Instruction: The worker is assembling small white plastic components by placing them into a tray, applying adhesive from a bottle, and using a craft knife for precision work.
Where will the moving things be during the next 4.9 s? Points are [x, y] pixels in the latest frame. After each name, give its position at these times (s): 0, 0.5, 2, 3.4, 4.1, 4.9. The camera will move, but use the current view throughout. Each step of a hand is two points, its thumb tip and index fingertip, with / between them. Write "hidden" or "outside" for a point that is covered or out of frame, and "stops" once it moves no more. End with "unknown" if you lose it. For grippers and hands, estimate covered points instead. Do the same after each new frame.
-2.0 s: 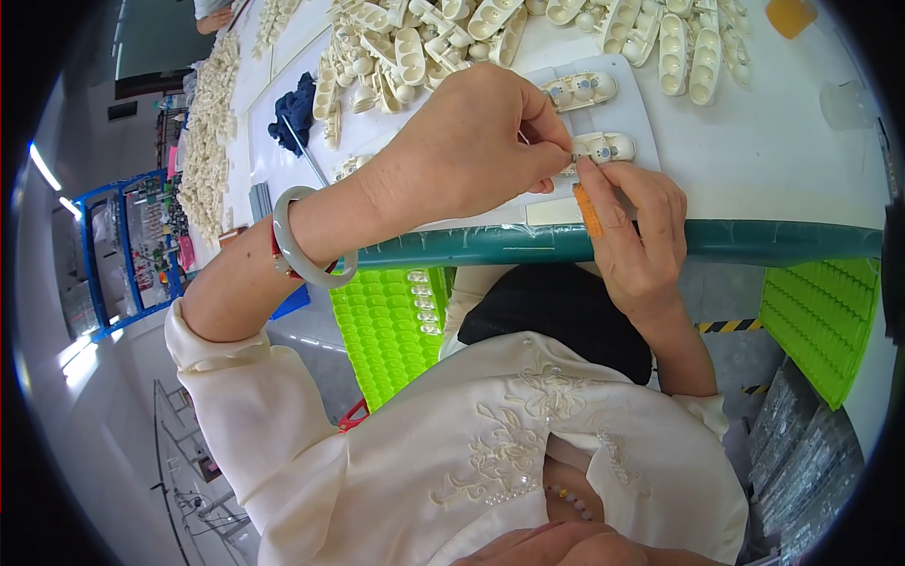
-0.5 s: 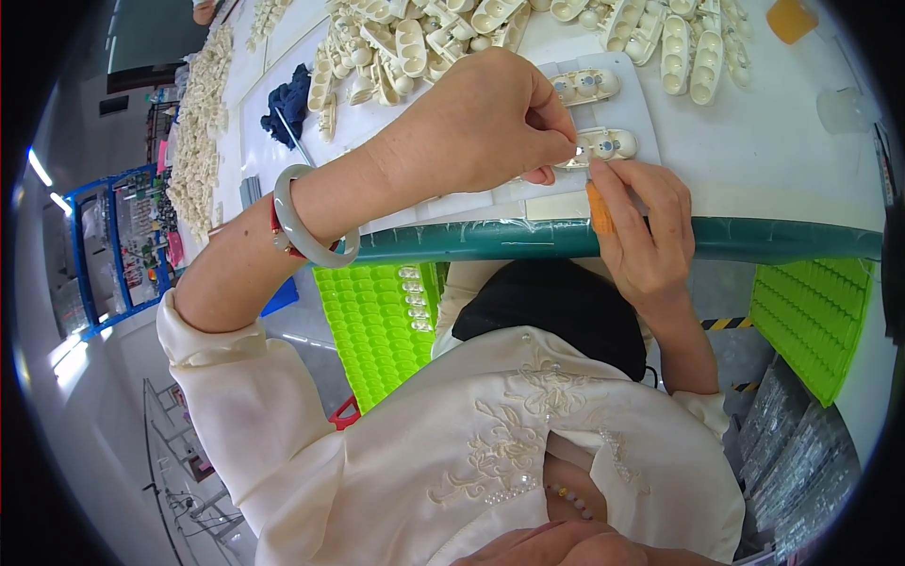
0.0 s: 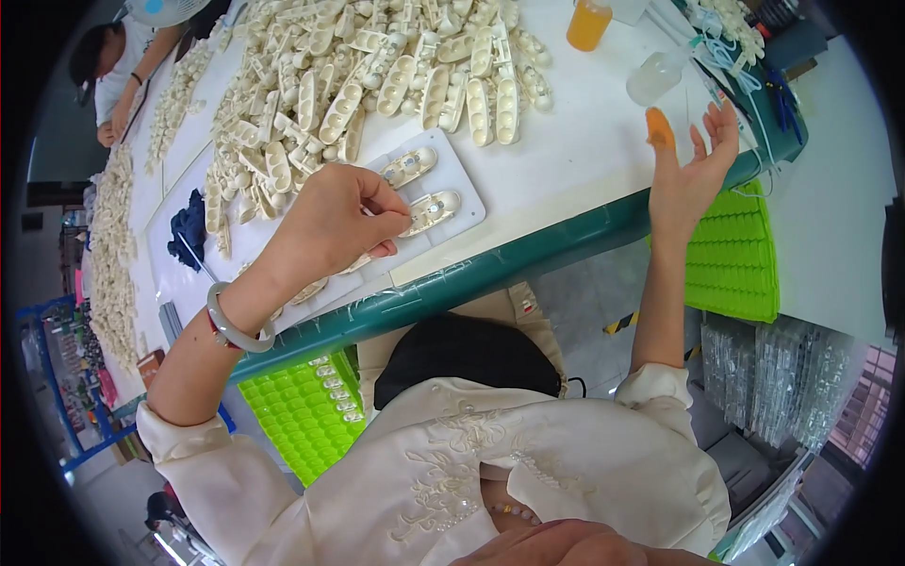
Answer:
amber glue squeeze bottle: [590, 21] [600, 16] [635, 92] [300, 246] [243, 291] [251, 291]
left hand: [401, 224]/[397, 226] [413, 213]/[407, 226] [422, 211]/[415, 211] [168, 207]/[175, 205] [177, 219]/[177, 221] [157, 238]/[155, 233]
right hand: [653, 120]/[721, 105] [572, 21]/[622, 12] [675, 82]/[634, 68] [326, 255]/[346, 181] [277, 292]/[271, 247] [291, 298]/[280, 247]

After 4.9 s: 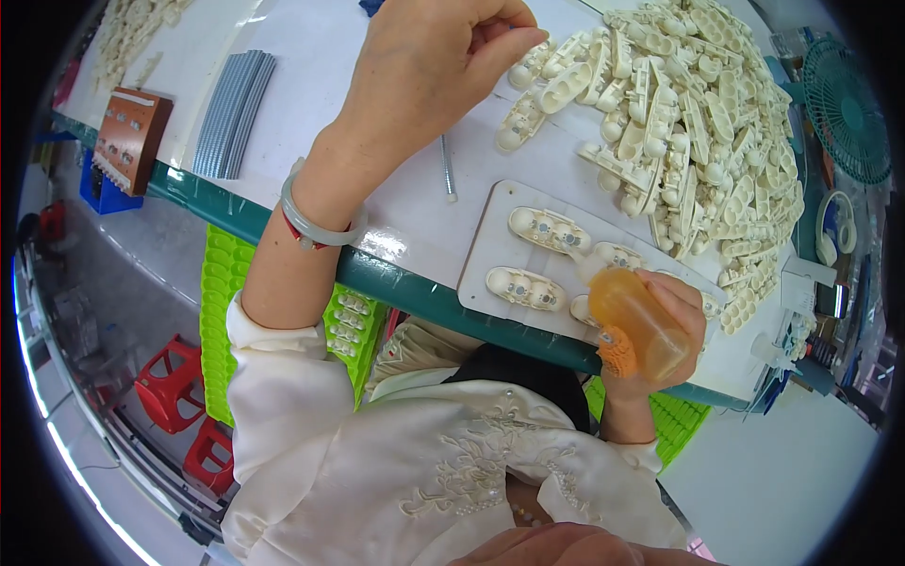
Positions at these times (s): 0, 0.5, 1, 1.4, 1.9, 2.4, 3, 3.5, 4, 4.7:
amber glue squeeze bottle: [635, 318] [641, 333] [628, 331] [629, 332] [644, 357] [657, 356] [662, 363] [665, 366] [677, 368] [684, 368]
left hand: [574, 37]/[562, 18] [524, 27]/[503, 22] [500, 15]/[490, 1] [494, 13]/outside [475, 14]/outside [474, 15]/outside [469, 22]/outside [467, 26]/outside [467, 23]/outside [490, 44]/[493, 23]
right hand: [594, 318]/[654, 284] [593, 332]/[653, 299] [577, 335]/[645, 303] [578, 338]/[650, 307] [601, 362]/[668, 334] [611, 357]/[672, 330] [624, 365]/[676, 340] [627, 362]/[680, 343] [649, 365]/[690, 347] [670, 362]/[703, 350]

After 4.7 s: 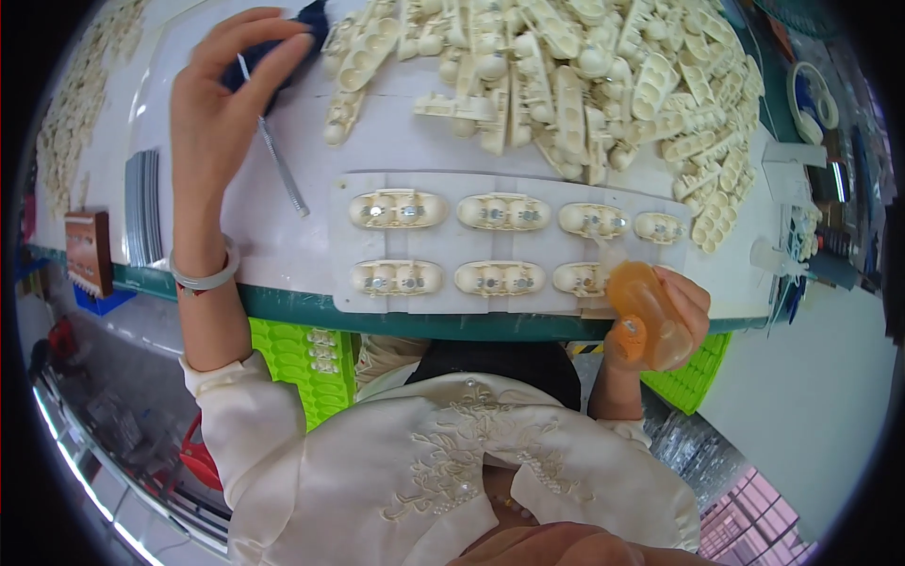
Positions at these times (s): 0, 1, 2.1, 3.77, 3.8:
amber glue squeeze bottle: [646, 311] [661, 307] [659, 310] [668, 308] [669, 309]
left hand: [289, 55]/[288, 34] [516, 196]/[527, 185] [514, 206]/[527, 190] [490, 190]/[519, 176] [484, 183]/[515, 167]
right hand: [624, 309]/[668, 283] [643, 282]/[679, 277] [640, 296]/[675, 278] [645, 309]/[682, 279] [646, 309]/[683, 280]

